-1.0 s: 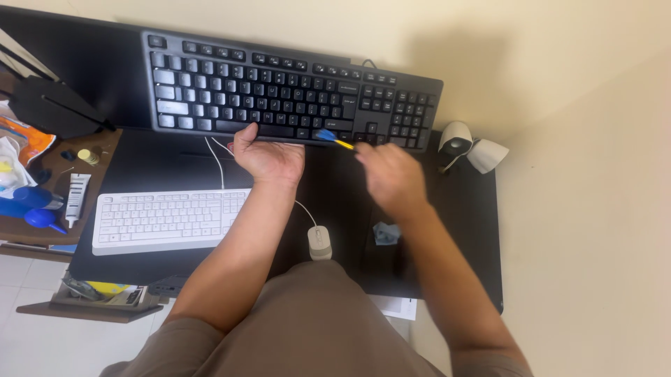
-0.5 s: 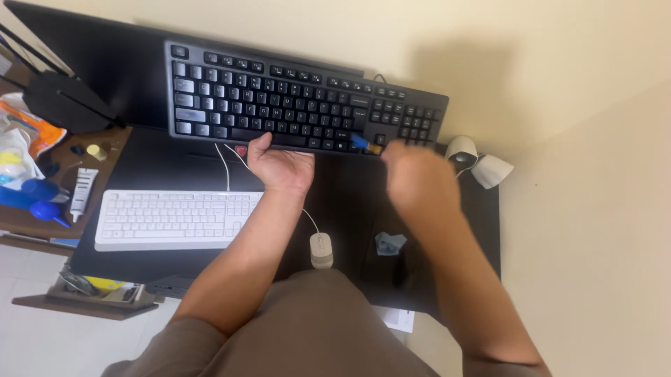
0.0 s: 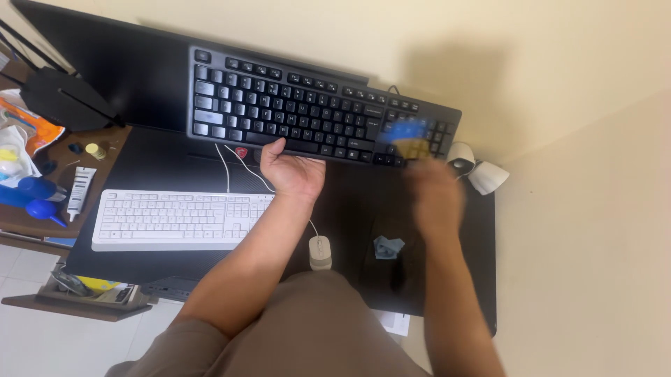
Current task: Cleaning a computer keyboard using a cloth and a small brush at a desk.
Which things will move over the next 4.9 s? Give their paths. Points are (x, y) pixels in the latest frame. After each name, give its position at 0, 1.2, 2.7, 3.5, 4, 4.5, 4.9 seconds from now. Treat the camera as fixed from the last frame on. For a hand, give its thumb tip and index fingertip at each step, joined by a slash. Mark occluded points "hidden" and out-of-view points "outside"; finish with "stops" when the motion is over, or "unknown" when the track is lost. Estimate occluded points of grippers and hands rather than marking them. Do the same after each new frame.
black keyboard: (323, 110) (376, 153) (392, 133) (374, 136) (344, 155) (335, 167) (326, 166)
small blue and yellow brush: (411, 141) (494, 139) (318, 144) (337, 126) (316, 157) (319, 157) (311, 179)
left hand: (280, 140)/(291, 114) (275, 130)/(306, 136) (283, 111)/(314, 115) (269, 117)/(298, 117) (252, 137)/(278, 142) (245, 154)/(267, 156) (240, 156)/(262, 160)
right hand: (423, 175)/(412, 174) (479, 171)/(466, 170) (332, 160)/(322, 144) (344, 143)/(338, 132) (323, 177)/(320, 169) (327, 169)/(322, 164) (324, 190)/(316, 185)

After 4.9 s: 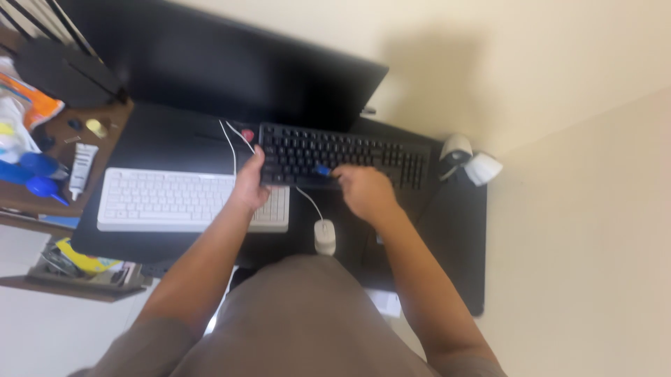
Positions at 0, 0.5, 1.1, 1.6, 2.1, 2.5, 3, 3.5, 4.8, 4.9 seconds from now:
black keyboard: (343, 158) (316, 153) (321, 157) (319, 156) (322, 156) (327, 151) (327, 151) (327, 151) (318, 148) (315, 152)
small blue and yellow brush: (330, 172) (320, 181) (332, 143) (342, 156) (349, 173) (344, 176) (354, 163) (358, 143) (361, 187) (371, 179)
left hand: (256, 143)/(278, 148) (234, 149)/(254, 151) (229, 148)/(252, 149) (230, 148)/(252, 147) (233, 143)/(253, 141) (235, 142)/(257, 140) (233, 142)/(254, 140) (230, 142)/(252, 140) stops
right hand: (343, 183)/(334, 177) (333, 188)/(324, 182) (343, 160)/(335, 151) (353, 168)/(344, 159) (363, 179)/(356, 176) (356, 182)/(350, 179) (364, 172)/(360, 173) (364, 158)/(362, 157) (374, 191)/(368, 189) (383, 192)/(377, 188)

